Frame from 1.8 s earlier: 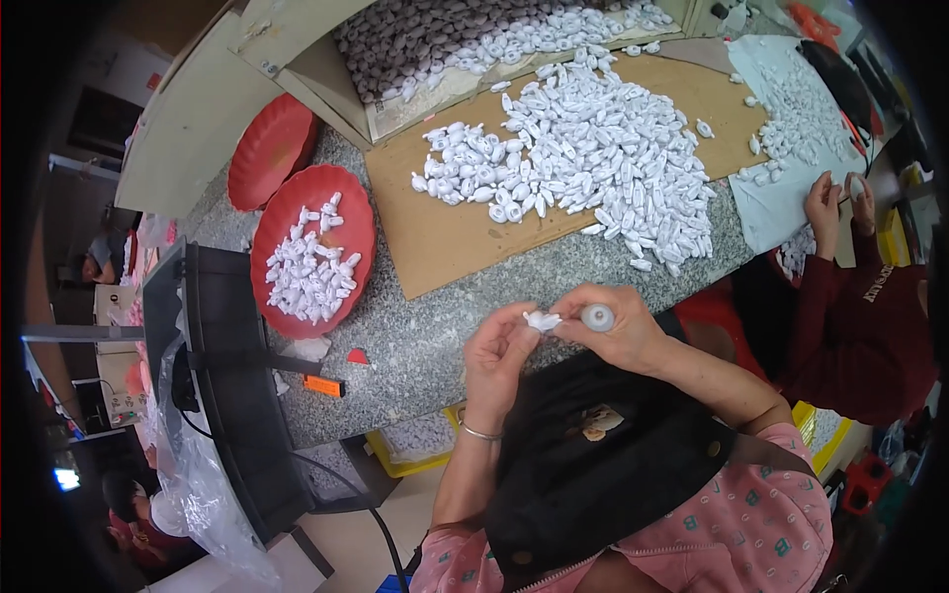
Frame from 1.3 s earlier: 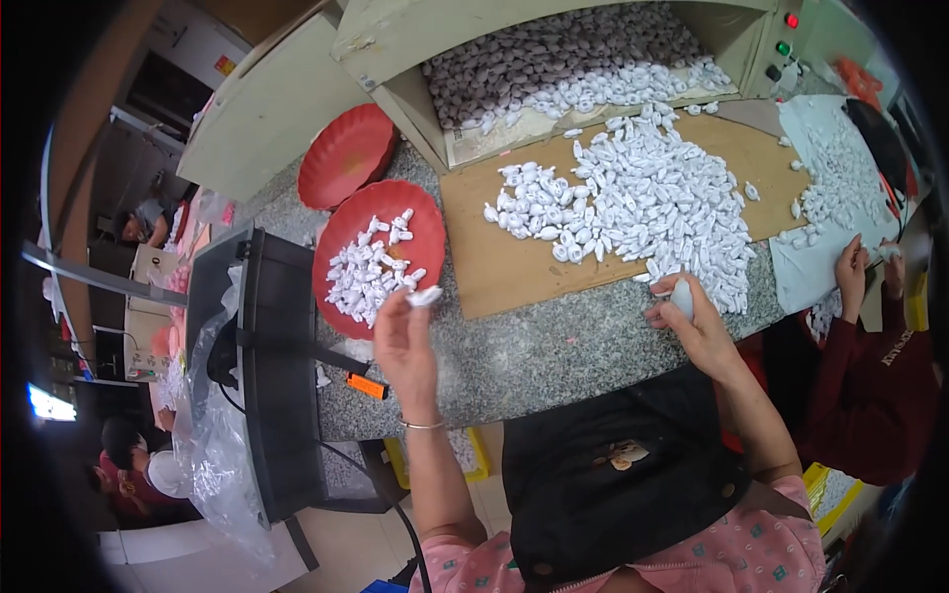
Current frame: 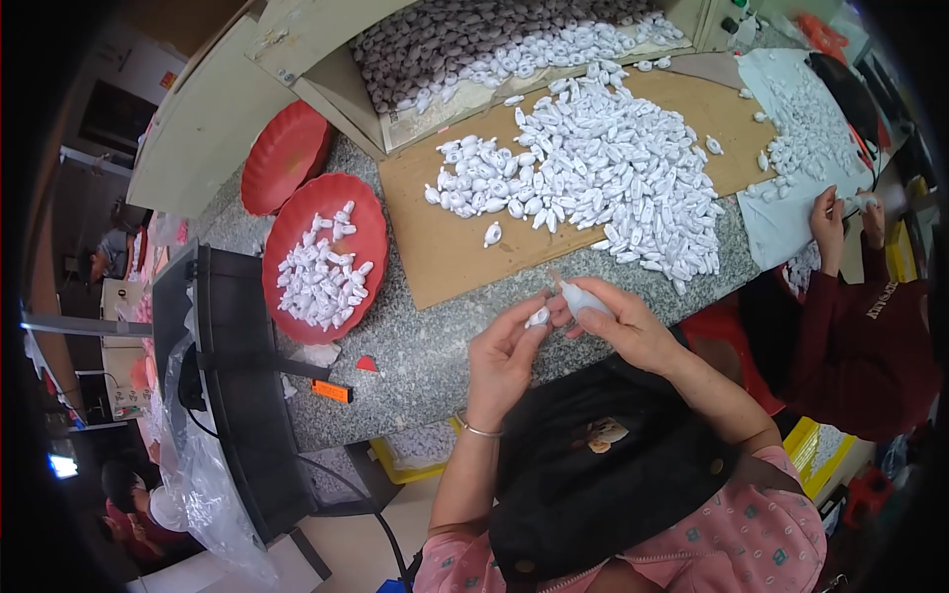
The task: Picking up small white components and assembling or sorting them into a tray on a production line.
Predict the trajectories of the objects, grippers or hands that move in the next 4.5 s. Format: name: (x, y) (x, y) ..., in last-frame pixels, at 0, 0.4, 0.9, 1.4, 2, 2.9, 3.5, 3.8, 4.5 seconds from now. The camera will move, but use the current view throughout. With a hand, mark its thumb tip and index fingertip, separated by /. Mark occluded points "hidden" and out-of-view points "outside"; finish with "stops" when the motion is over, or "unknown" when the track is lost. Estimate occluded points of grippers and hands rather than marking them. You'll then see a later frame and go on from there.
small translucent glue bottle: (584, 302) (583, 320) (592, 308) (606, 312) (633, 313) (618, 324) (612, 327) (612, 327) (639, 309)
rounded white plastic part: (538, 316) (528, 313) (542, 312) (550, 317) (542, 320) (541, 320) (542, 319) (538, 317) (512, 314)
left hand: (543, 327)/(540, 296) (519, 318)/(526, 297) (533, 324)/(532, 300) (552, 326)/(553, 294) (545, 337)/(540, 304) (543, 336)/(534, 305) (544, 333)/(537, 302) (540, 331)/(534, 300) (514, 329)/(506, 302)
right hand: (583, 314)/(560, 286) (580, 334)/(558, 307) (594, 309)/(569, 291) (607, 319)/(597, 292) (623, 331)/(631, 302) (609, 341)/(615, 310) (604, 343)/(609, 314) (604, 342)/(607, 316) (629, 327)/(645, 298)

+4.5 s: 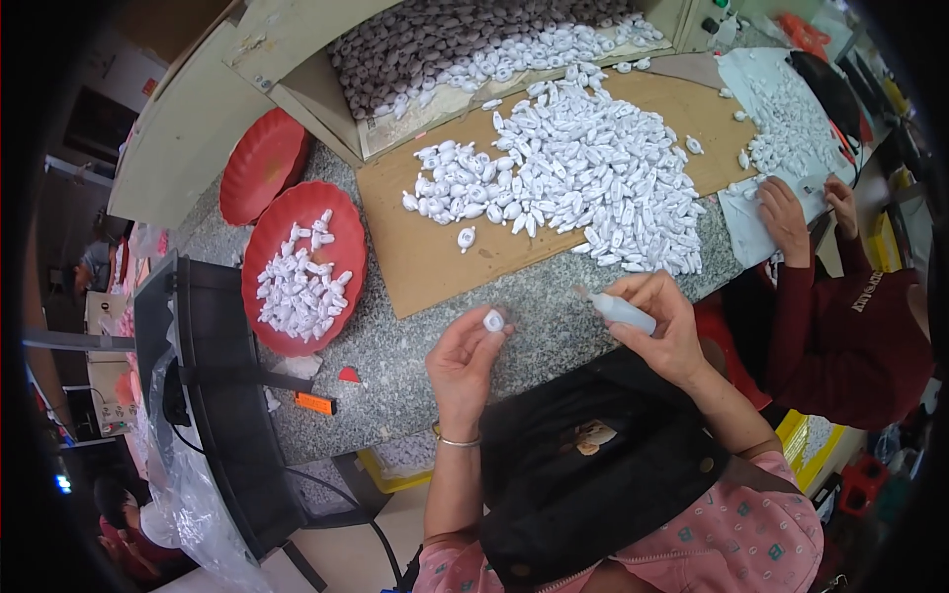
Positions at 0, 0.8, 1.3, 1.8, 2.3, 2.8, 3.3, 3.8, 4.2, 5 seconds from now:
small translucent glue bottle: (623, 311) (587, 281) (594, 270) (583, 305) (581, 311) (593, 319) (585, 330) (592, 357) (591, 364) (696, 302)
rounded white plastic part: (494, 320) (489, 323) (478, 329) (471, 329) (481, 331) (520, 324) (540, 332) (536, 352) (537, 356) (484, 326)
elongated white plastic part: hidden hidden hidden hidden hidden (553, 319) (550, 328) (550, 354) (549, 359) (492, 319)
left hand: (496, 336)/(488, 308) (494, 337)/(480, 309) (483, 344)/(469, 316) (476, 345)/(462, 317) (485, 346)/(472, 319) (523, 340)/(515, 312) (534, 342)/(535, 322) (535, 364)/(535, 342) (538, 367)/(537, 349) (466, 329)/(475, 305)
right hand: (613, 330)/(629, 300) (598, 278)/(586, 270) (588, 277)/(591, 260) (596, 302)/(571, 289) (587, 310)/(575, 297) (561, 327)/(564, 315) (557, 336)/(560, 329) (559, 358)/(559, 351) (557, 365)/(559, 359) (671, 327)/(669, 320)

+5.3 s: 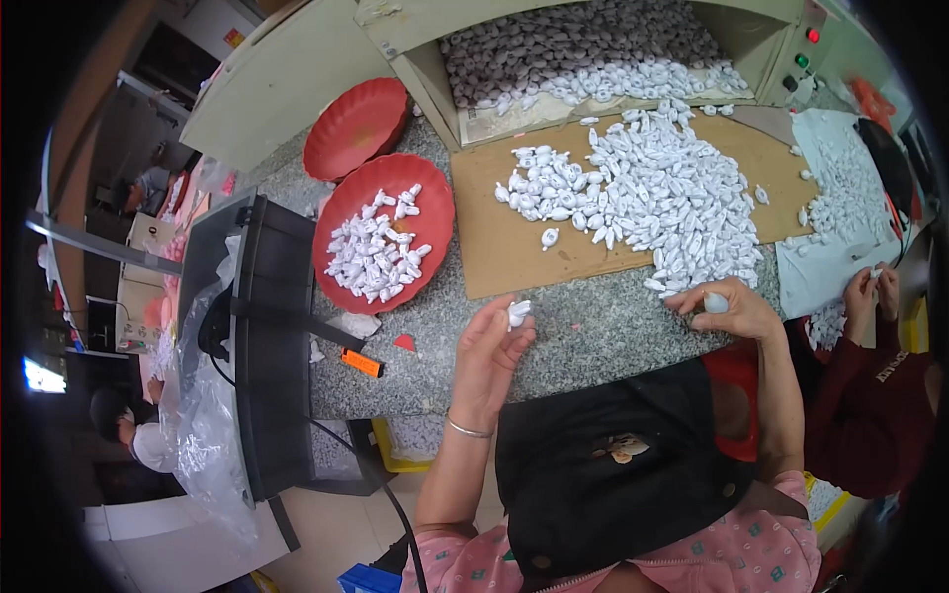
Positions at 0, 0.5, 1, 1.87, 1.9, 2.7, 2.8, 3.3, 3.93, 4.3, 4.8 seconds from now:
small translucent glue bottle: (716, 302) (672, 298) (668, 330) (653, 327) (654, 326) (662, 338) (660, 338) (654, 338) (651, 339) (654, 336) (693, 316)
rounded white plastic part: (550, 237) (550, 237) (582, 287) (569, 318) (569, 319) (582, 323) (582, 324) (584, 327) (582, 322) (580, 323) (562, 313)
left hand: (499, 315)/(510, 296) (508, 264)/(504, 245) (577, 297)/(577, 281) (572, 334)/(566, 307) (573, 335)/(566, 307) (583, 340)/(575, 309) (583, 341)/(575, 310) (586, 344)/(579, 315) (583, 337)/(580, 310) (579, 339)/(574, 311) (565, 330)/(555, 302)
right hand: (693, 329)/(684, 314) (655, 315)/(656, 300) (653, 338)/(650, 311) (645, 343)/(637, 304) (646, 342)/(639, 302) (656, 355)/(665, 324) (653, 355)/(662, 324) (647, 353)/(656, 326) (645, 356)/(652, 330) (648, 351)/(656, 326) (664, 315)/(681, 302)

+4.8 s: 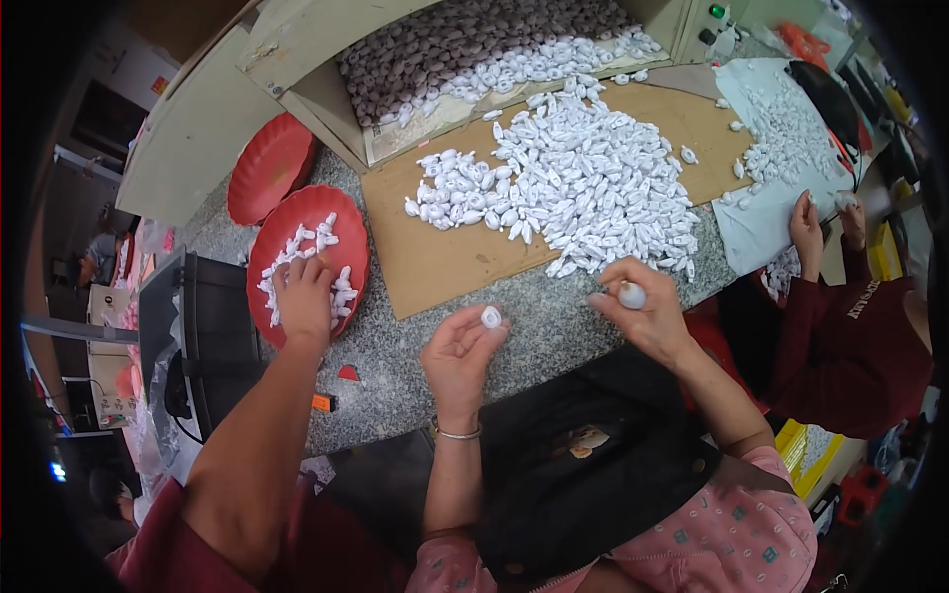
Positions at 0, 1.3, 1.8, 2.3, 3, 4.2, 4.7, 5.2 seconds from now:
small translucent glue bottle: (632, 295) (623, 306) (613, 317) (616, 326) (618, 349) (626, 290) (617, 301) (616, 294)
rounded white plastic part: (491, 317) (525, 314) (540, 314) (557, 324) (559, 336) (450, 296) hidden hidden
elongated white plastic part: hidden (582, 299) (566, 311) (572, 320) (573, 338) (461, 288) hidden hidden
left hand: (499, 333)/(483, 307) (532, 329)/(518, 304) (541, 327)/(532, 305) (552, 333)/(551, 309) (558, 348)/(559, 327) (440, 304)/(435, 280) (488, 243)/(487, 229) (497, 236)/(491, 222)
right hand: (600, 299)/(616, 283) (587, 312)/(586, 300) (579, 317)/(579, 308) (579, 325)/(582, 316) (578, 347)/(584, 337) (610, 303)/(606, 288) (600, 317)/(595, 292) (602, 306)/(588, 270)

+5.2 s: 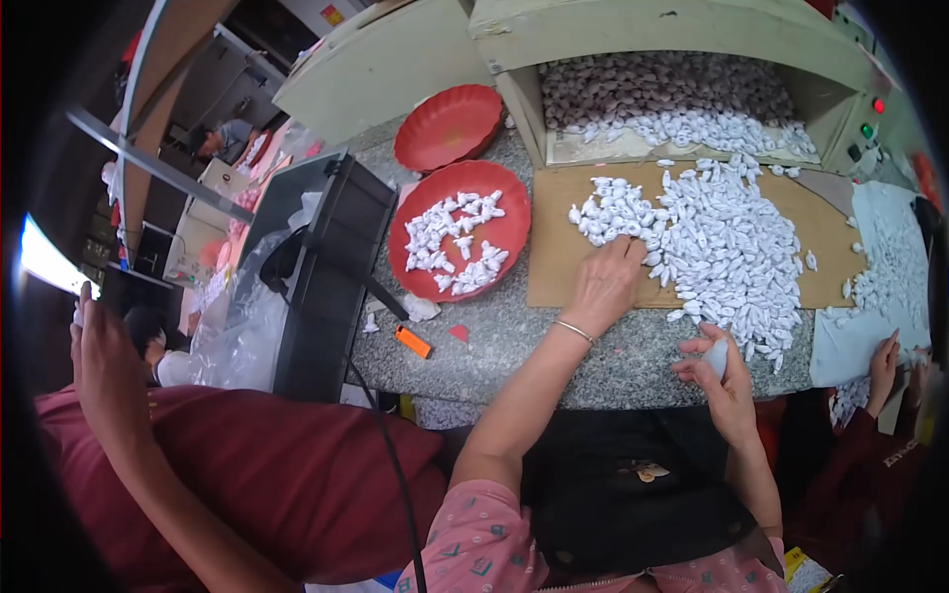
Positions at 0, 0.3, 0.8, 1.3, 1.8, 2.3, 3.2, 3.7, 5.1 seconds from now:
small translucent glue bottle: (715, 357) (723, 347) (688, 373) (689, 372) (718, 367) (719, 371) (715, 370) (711, 371) (668, 339)
rounded white plastic part: hidden (664, 302) (648, 331) (642, 333) (650, 340) (649, 340) (652, 345) (652, 345) (605, 319)
left hand: (635, 269)/(636, 256) (659, 301)/(661, 292) (649, 338)/(655, 319) (641, 338)/(641, 319) (644, 351)/(649, 326) (645, 355)/(649, 324) (649, 360)/(652, 330) (649, 359)/(653, 332) (606, 335)/(602, 305)
right hand: (701, 362)/(700, 328) (706, 351)/(705, 314) (674, 381)/(678, 346) (675, 381)/(673, 344) (707, 378)/(717, 350) (710, 386)/(729, 359) (705, 384)/(722, 356) (703, 387)/(717, 359) (682, 334)/(674, 320)

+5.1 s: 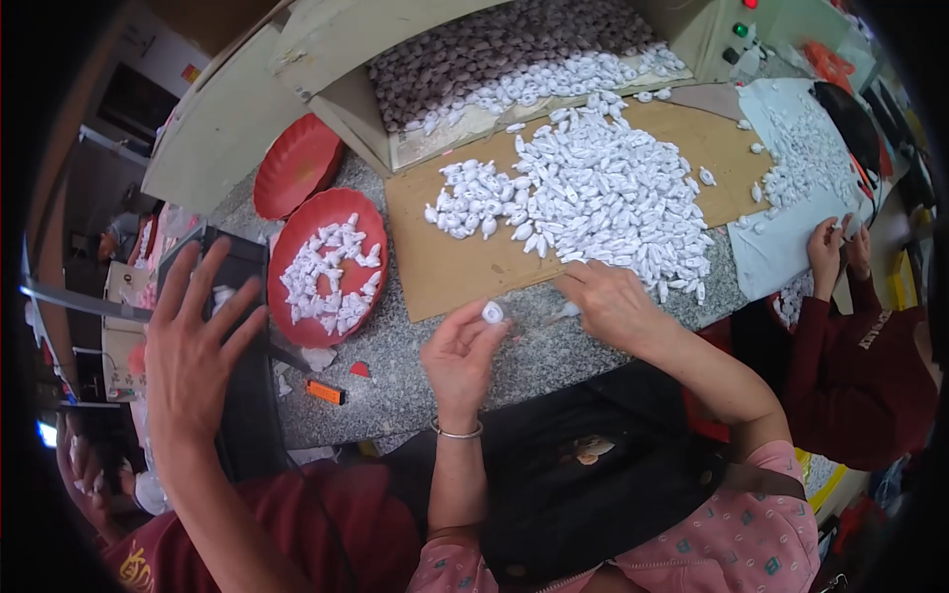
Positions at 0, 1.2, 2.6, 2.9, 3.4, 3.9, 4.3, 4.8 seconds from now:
small translucent glue bottle: (571, 308) (620, 331) (622, 355) (616, 354) (602, 336) (606, 322) (610, 321) (600, 329)
rounded white plastic part: (492, 311) (552, 320) (564, 339) (560, 339) (547, 326) hidden hidden hidden
elongated white plastic part: hidden (576, 319) (578, 342) (573, 342) (561, 331) hidden hidden hidden
rounded white plastic part: (488, 225) (488, 225) (488, 225) (488, 225) (488, 225) (488, 225) (498, 224) (547, 316)
left hand: (499, 328)/(484, 299) (551, 333)/(547, 308) (563, 349)/(564, 331) (558, 348)/(558, 331) (547, 338)/(545, 322) (440, 264)/(438, 252) (500, 233)/(493, 215) (544, 325)/(537, 293)
right hand: (586, 297)/(571, 287) (588, 323)/(588, 315) (582, 350)/(586, 341) (576, 350)/(579, 341) (568, 335)/(565, 329) (584, 335)/(591, 314) (589, 335)/(594, 316) (574, 342)/(566, 309)

